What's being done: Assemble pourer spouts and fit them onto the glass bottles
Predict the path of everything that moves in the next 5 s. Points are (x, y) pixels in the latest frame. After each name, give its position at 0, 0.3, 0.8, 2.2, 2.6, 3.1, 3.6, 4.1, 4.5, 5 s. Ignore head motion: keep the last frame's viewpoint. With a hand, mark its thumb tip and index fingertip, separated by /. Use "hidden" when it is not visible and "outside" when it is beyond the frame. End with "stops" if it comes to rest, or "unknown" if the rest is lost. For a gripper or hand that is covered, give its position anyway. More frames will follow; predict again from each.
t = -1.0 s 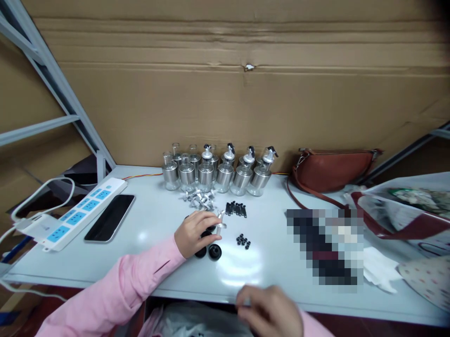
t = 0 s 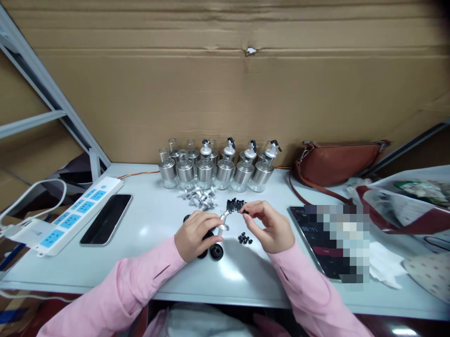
silver pourer spout: (223, 225) (222, 221) (223, 220) (225, 224) (230, 224) (243, 208) (229, 217) (228, 225) stops
small black spout tip: (241, 212) (233, 202) (233, 210) (234, 214) hidden hidden hidden hidden hidden hidden
round black stopper: (217, 252) (217, 252) (217, 252) (217, 252) (217, 252) (218, 250) (224, 226) (224, 230) stops
left hand: (223, 238)/(223, 223) (222, 235)/(221, 220) (222, 234)/(222, 219) (225, 236)/(225, 223) (228, 241)/(223, 216) (223, 252)/(223, 246) (221, 228)/(223, 231) (223, 233)/(221, 227) (227, 235)/(226, 218) (225, 234)/(225, 223)
right hand: (246, 214)/(247, 217) (235, 203)/(233, 200) (233, 213)/(235, 210) (234, 210)/(223, 217) (234, 214)/(227, 217) (244, 195)/(241, 203) (230, 209)/(233, 213) (226, 216)/(234, 220) (225, 216)/(234, 219) (222, 222)/(232, 223)

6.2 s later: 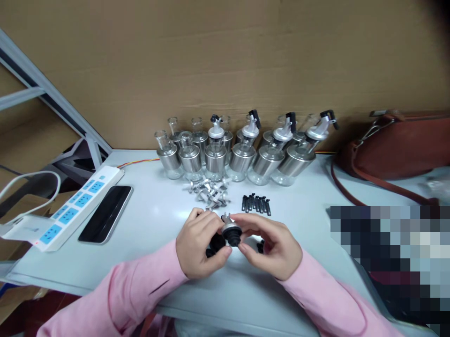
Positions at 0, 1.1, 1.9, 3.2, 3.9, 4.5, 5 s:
silver pourer spout: (230, 226) (227, 234) (238, 225) (230, 224) (226, 234) (226, 245) (224, 239)
small black spout tip: hidden hidden (233, 210) (233, 213) (234, 222) hidden hidden
round black stopper: (233, 236) (229, 247) (239, 239) (220, 238) (216, 241) (215, 244) (214, 247)
black spout lever: hidden hidden hidden (269, 203) (245, 227) (240, 235) (235, 228)
left hand: (229, 245)/(225, 238) (225, 253)/(217, 250) (236, 252)/(235, 227) (215, 238)/(233, 237) (216, 242)/(234, 221) (219, 244)/(246, 222) (218, 245)/(236, 220)
right hand: (242, 243)/(231, 221) (241, 256)/(228, 239) (246, 244)/(248, 237) (273, 200)/(272, 201) (247, 223)/(242, 220) (240, 231)/(243, 230) (232, 241)/(238, 228)

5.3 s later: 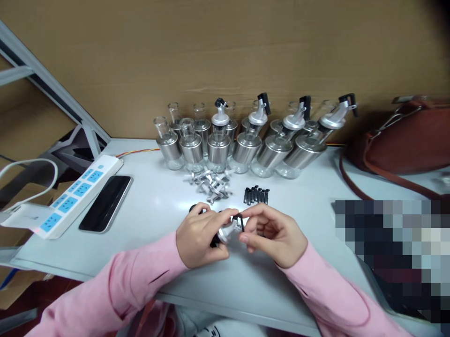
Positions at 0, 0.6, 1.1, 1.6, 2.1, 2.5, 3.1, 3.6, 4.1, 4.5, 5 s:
silver pourer spout: (226, 230) (228, 236) (236, 244) (227, 237) (246, 227) (249, 224) (268, 211) (281, 207) (272, 195) (271, 191) (255, 198)
round black stopper: (216, 240) (217, 243) (224, 252) (216, 244) hidden hidden hidden (277, 220) (266, 203) (263, 198) (252, 206)
black spout lever: (240, 221) (240, 230) (255, 232) (240, 233) (260, 222) (261, 216) (282, 197) (285, 191) (281, 186) (281, 184) (259, 186)
glass bottle with steel sleeve: (191, 149) (191, 149) (191, 149) (191, 149) (191, 149) (191, 149) (186, 154) (240, 258) (244, 270) stops
left hand: (218, 238)/(239, 214) (218, 242)/(241, 218) (223, 253)/(249, 221) (218, 245)/(241, 221) (229, 260)/(234, 210) (195, 166)/(173, 135) (181, 143)/(192, 135) (261, 250)/(245, 217) (266, 266)/(250, 196) (267, 269)/(252, 197) (263, 268)/(244, 192)
right hand: (235, 238)/(241, 220) (243, 245)/(231, 227) (238, 237)/(238, 240) (241, 235)/(235, 234) (257, 228)/(253, 224) (259, 222)/(257, 218) (281, 202)/(273, 202) (298, 191)/(278, 186) (281, 196)/(279, 183) (272, 202)/(276, 183) (259, 227)/(260, 187)

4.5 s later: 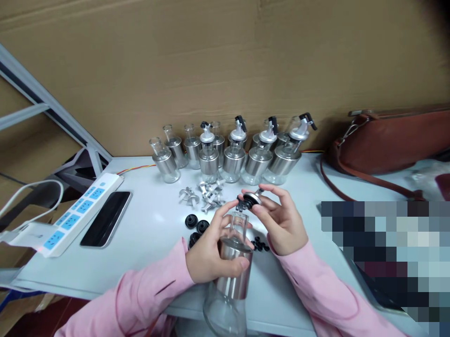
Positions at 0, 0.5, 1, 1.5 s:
silver pourer spout: (252, 197) (239, 203) (239, 207) (237, 215)
round black stopper: (247, 203) (238, 211) (238, 214) (236, 222)
black spout lever: (260, 190) (242, 193) (241, 196) (239, 201)
glass bottle with steel sleeve: (233, 271) (231, 271) (231, 274) (232, 281)
left hand: (252, 267)/(238, 203) (248, 266)/(231, 199) (249, 271)/(233, 207) (252, 274)/(232, 217)
right hand: (253, 206)/(257, 189) (243, 229)/(244, 194) (243, 228)/(250, 215) (243, 228)/(245, 219)

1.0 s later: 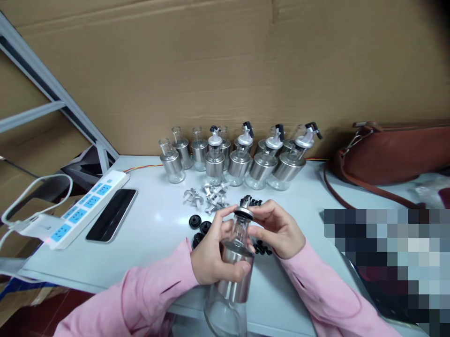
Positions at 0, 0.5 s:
left hand: (254, 272)/(239, 209) (257, 275)/(237, 219)

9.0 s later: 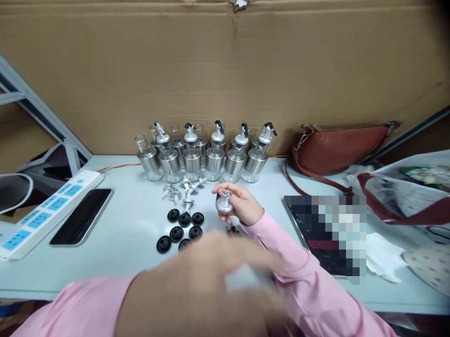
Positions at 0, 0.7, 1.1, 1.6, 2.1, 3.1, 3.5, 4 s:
silver pourer spout: (224, 202) (225, 221) (216, 219) (217, 221) (215, 217) stops
left hand: (242, 277)/(258, 272) (218, 220)/(223, 224) (207, 220)/(216, 222) (208, 223)/(216, 226) (205, 218)/(213, 219) (203, 217)/(213, 217) (205, 218)/(213, 219) (204, 213)/(212, 208)
right hand: (217, 191)/(214, 191) (213, 205)/(211, 206) (232, 219)/(230, 222) (228, 222)/(224, 224) (224, 203)/(221, 205) (224, 196)/(215, 202) (222, 202)/(213, 209) (221, 202)/(212, 208)

